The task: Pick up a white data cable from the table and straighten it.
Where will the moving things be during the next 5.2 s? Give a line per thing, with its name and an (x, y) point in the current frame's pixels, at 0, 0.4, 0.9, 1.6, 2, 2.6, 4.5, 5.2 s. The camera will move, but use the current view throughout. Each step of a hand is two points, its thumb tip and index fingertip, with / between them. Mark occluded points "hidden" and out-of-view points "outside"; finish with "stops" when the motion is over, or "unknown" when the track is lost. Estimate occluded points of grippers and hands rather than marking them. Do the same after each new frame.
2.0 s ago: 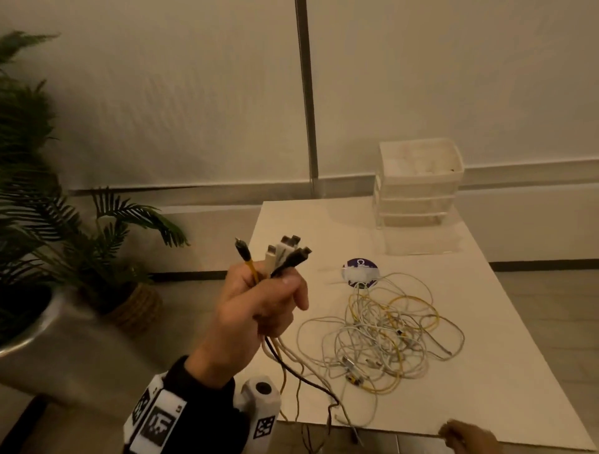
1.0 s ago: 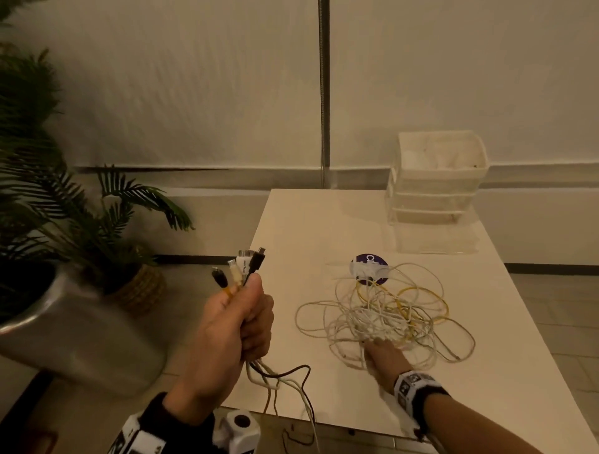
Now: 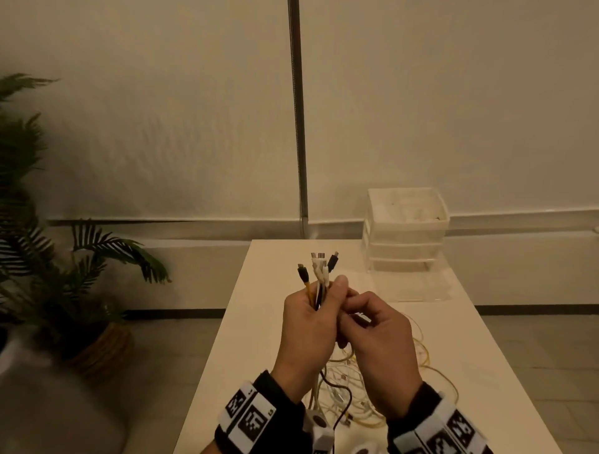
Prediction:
bundle of assorted data cables: (318, 278) (257, 251) (335, 311) (249, 247) (342, 299) (279, 253) (329, 306) hidden
white data cable: (342, 323) (324, 331) (350, 333) (341, 280) (370, 311) (362, 280) (393, 353) hidden
tangle of yellow and white cables: (360, 384) (360, 384) (360, 384) (379, 379) (377, 379) (385, 394) (376, 394) (376, 394)
left hand: (344, 280)/(354, 300) (275, 241)/(296, 274) (351, 318)/(349, 336) (263, 244)/(267, 268) (335, 303)/(355, 275) (283, 256)/(286, 221) (331, 306)/(341, 313) unknown
right hand: (332, 313)/(336, 318) (326, 347)/(317, 348) (349, 312)/(351, 335) (374, 305)/(375, 329) (354, 298)/(352, 320) (370, 301)/(367, 321) (389, 373)/(380, 393) unknown

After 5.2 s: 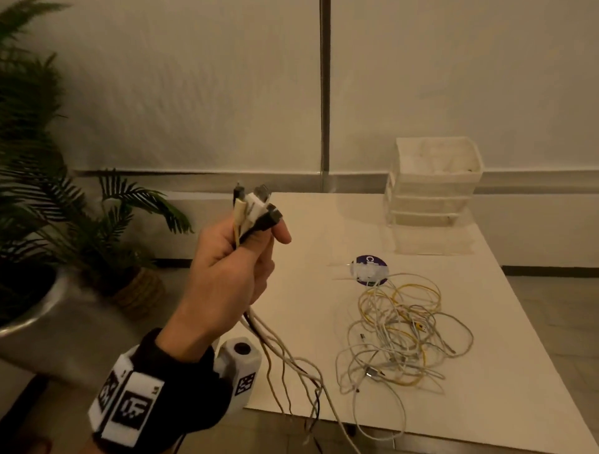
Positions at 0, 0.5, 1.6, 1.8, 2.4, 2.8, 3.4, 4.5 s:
bundle of assorted data cables: hidden hidden (290, 287) (303, 272) (326, 233) (319, 199) (348, 198) (338, 194)
white data cable: (398, 337) (398, 337) (378, 313) (391, 293) (423, 232) (400, 204) (373, 223) (373, 226)
tangle of yellow and white cables: (398, 332) (398, 332) (398, 332) (405, 313) (425, 293) (414, 262) (406, 289) (400, 306)

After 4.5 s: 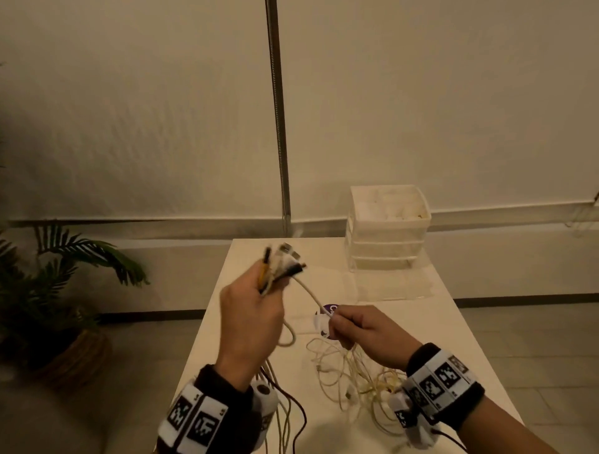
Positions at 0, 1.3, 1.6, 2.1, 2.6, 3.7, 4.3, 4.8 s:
bundle of assorted data cables: (277, 268) (244, 245) (295, 280) (295, 254) (237, 254) hidden (250, 347) (253, 307)
white data cable: (315, 300) (311, 290) (336, 296) (340, 289) (316, 317) hidden hidden hidden
white data cable: hidden hidden hidden hidden (353, 379) (353, 379) (373, 372) (385, 278)
tangle of yellow and white cables: (356, 379) (353, 381) (350, 371) (340, 387) stops
left hand: (286, 273)/(294, 281) (255, 248)/(270, 255) (288, 291)/(303, 248) (287, 260)/(306, 268) (244, 257)/(260, 263) unknown
right hand: (332, 317)/(337, 339) (342, 317)/(347, 338) (343, 301)/(345, 320) (350, 302)/(350, 321) (353, 360)/(361, 385) unknown

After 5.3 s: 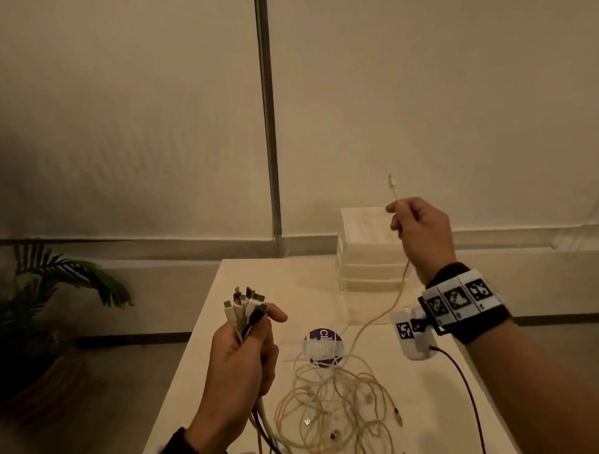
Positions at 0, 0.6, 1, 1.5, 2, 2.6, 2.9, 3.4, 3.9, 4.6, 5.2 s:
bundle of assorted data cables: (245, 315) (274, 294) (231, 289) (198, 292) (253, 303) (145, 287) (307, 317) (204, 263) (313, 312) (207, 257) (189, 256)
white data cable: (401, 290) (302, 303) (285, 334) (281, 369) (309, 326) (285, 296) (272, 299) (288, 306) (328, 332) (294, 299) (299, 289)
tangle of yellow and white cables: (332, 407) (332, 407) (332, 407) (332, 407) (338, 429) (341, 433) (335, 430) (337, 424) (344, 429) (341, 440) (346, 438)
left hand: (262, 315)/(285, 322) (315, 301)/(323, 296) (250, 275)/(277, 306) (234, 284)/(229, 303) (257, 305)/(268, 321) (171, 280)/(178, 290) (303, 331)/(327, 321) (223, 258)/(228, 267) (304, 326)/(323, 319) (219, 258)/(231, 263) (202, 245)/(216, 253)
right hand: (401, 205)/(386, 214) (301, 312)/(284, 314) (297, 357)/(287, 336) (330, 342)/(345, 370) (331, 337)/(334, 362) (337, 324)/(339, 341) (320, 316)/(311, 329) (329, 332)/(330, 353) (322, 313)/(317, 329) (328, 333)/(333, 347) (351, 350)/(356, 347)

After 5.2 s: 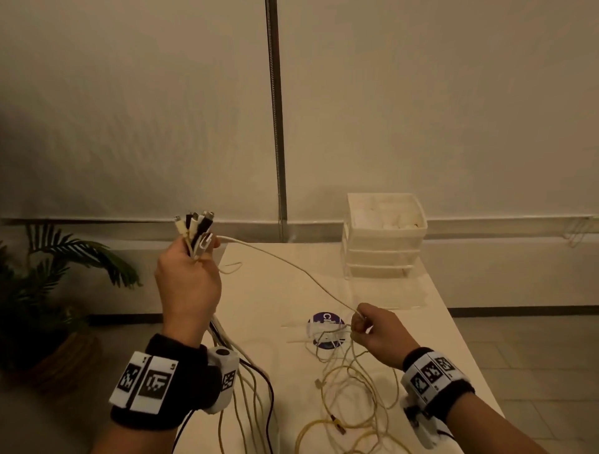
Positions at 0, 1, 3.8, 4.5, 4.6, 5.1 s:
bundle of assorted data cables: (195, 235) (238, 246) hidden (216, 355) (218, 348) (254, 298)
white data cable: (304, 271) (305, 285) hidden hidden hidden hidden
grey-white braided data cable: hidden hidden outside (354, 453) (346, 442) (349, 316)
left hand: (208, 224)/(222, 233) (247, 248)/(254, 255) unknown
right hand: (355, 333)/(360, 331) (345, 309)/(332, 320) unknown

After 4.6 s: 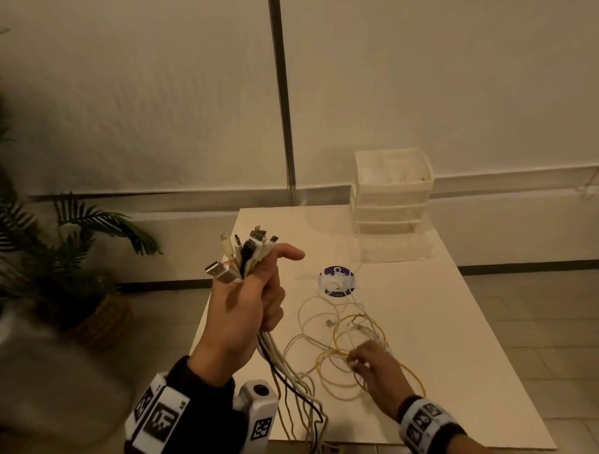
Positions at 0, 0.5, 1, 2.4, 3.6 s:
bundle of assorted data cables: (245, 258) (272, 220) (297, 216) (308, 226) (228, 197)
grey-white braided data cable: (356, 360) (355, 244) (326, 244) (345, 243) (321, 234)
left hand: (277, 248)/(298, 254) (300, 211)/(318, 212) (333, 214)/(338, 231) (321, 233)/(325, 237) (247, 197)/(244, 192)
right hand: (354, 361)/(350, 366) (349, 214)/(337, 230) (323, 233)/(313, 250) (354, 239)/(352, 259) (359, 242)/(356, 260)

